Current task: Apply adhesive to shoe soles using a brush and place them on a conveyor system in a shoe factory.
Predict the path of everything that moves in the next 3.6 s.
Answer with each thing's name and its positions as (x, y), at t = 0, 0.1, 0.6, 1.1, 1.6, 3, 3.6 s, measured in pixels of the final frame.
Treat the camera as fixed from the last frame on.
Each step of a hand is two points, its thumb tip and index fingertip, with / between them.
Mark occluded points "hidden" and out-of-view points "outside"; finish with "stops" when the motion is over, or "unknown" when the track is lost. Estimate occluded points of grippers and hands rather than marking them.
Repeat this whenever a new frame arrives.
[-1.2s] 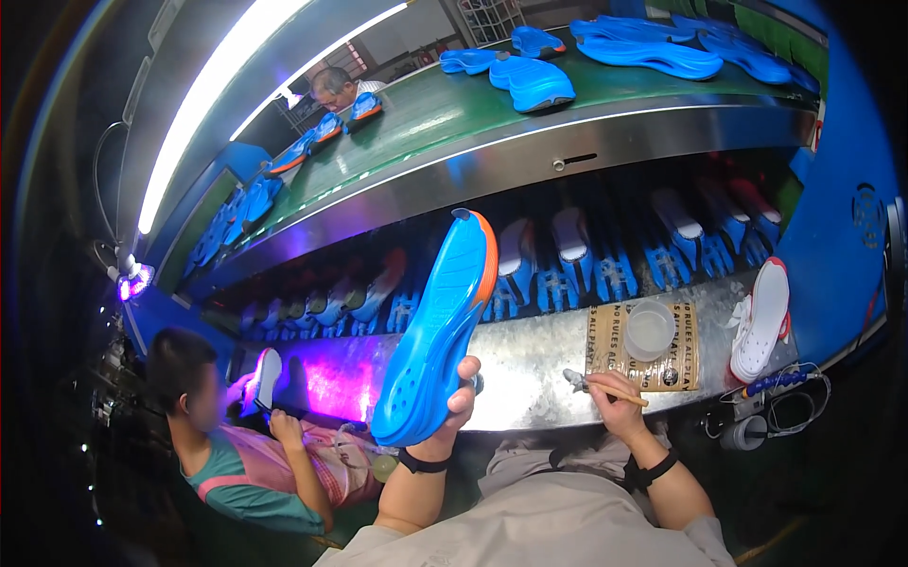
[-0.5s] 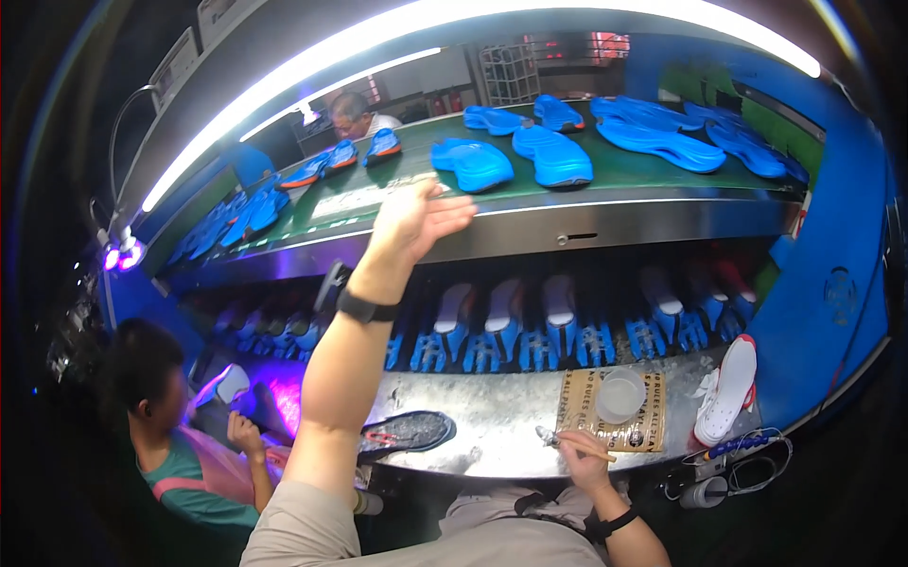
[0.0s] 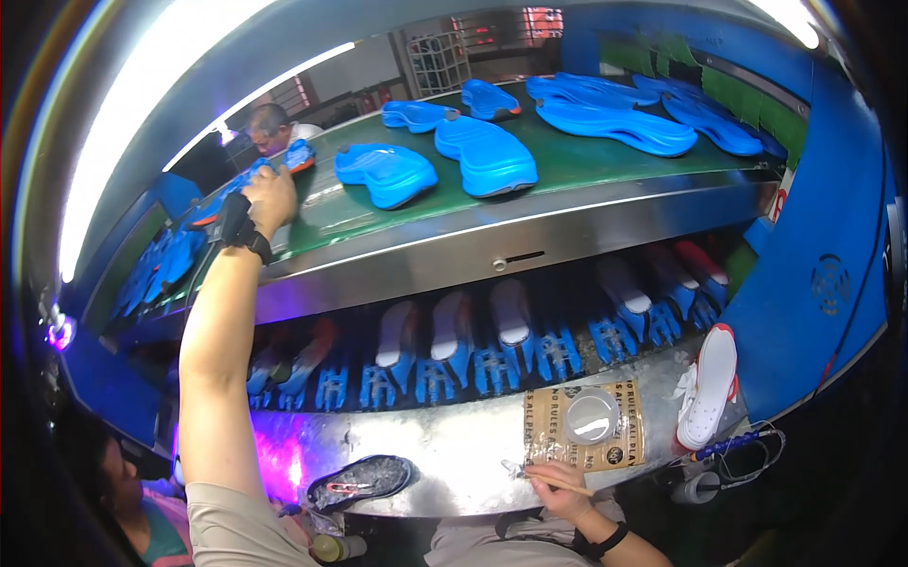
blue shoe sole with orange trim: (297, 156) (287, 158) (282, 189) (287, 258) (441, 481) (454, 496) (424, 481)
wooden-handled glue brush: (549, 481) (547, 484) (544, 483) (584, 450) (616, 406) (539, 500) (534, 537)
left hand: (280, 194)/(275, 179) (274, 193)/(276, 178) (286, 222)/(290, 206) (277, 293)/(280, 274) (409, 493)/(445, 481) (449, 559)/(468, 495) (425, 550)/(438, 481)
right hand: (531, 480)/(528, 471) (529, 482)/(525, 473) (529, 482)/(525, 474) (565, 453)/(562, 443) (601, 413)/(604, 414) (517, 498)/(511, 492) (515, 539)/(503, 534)

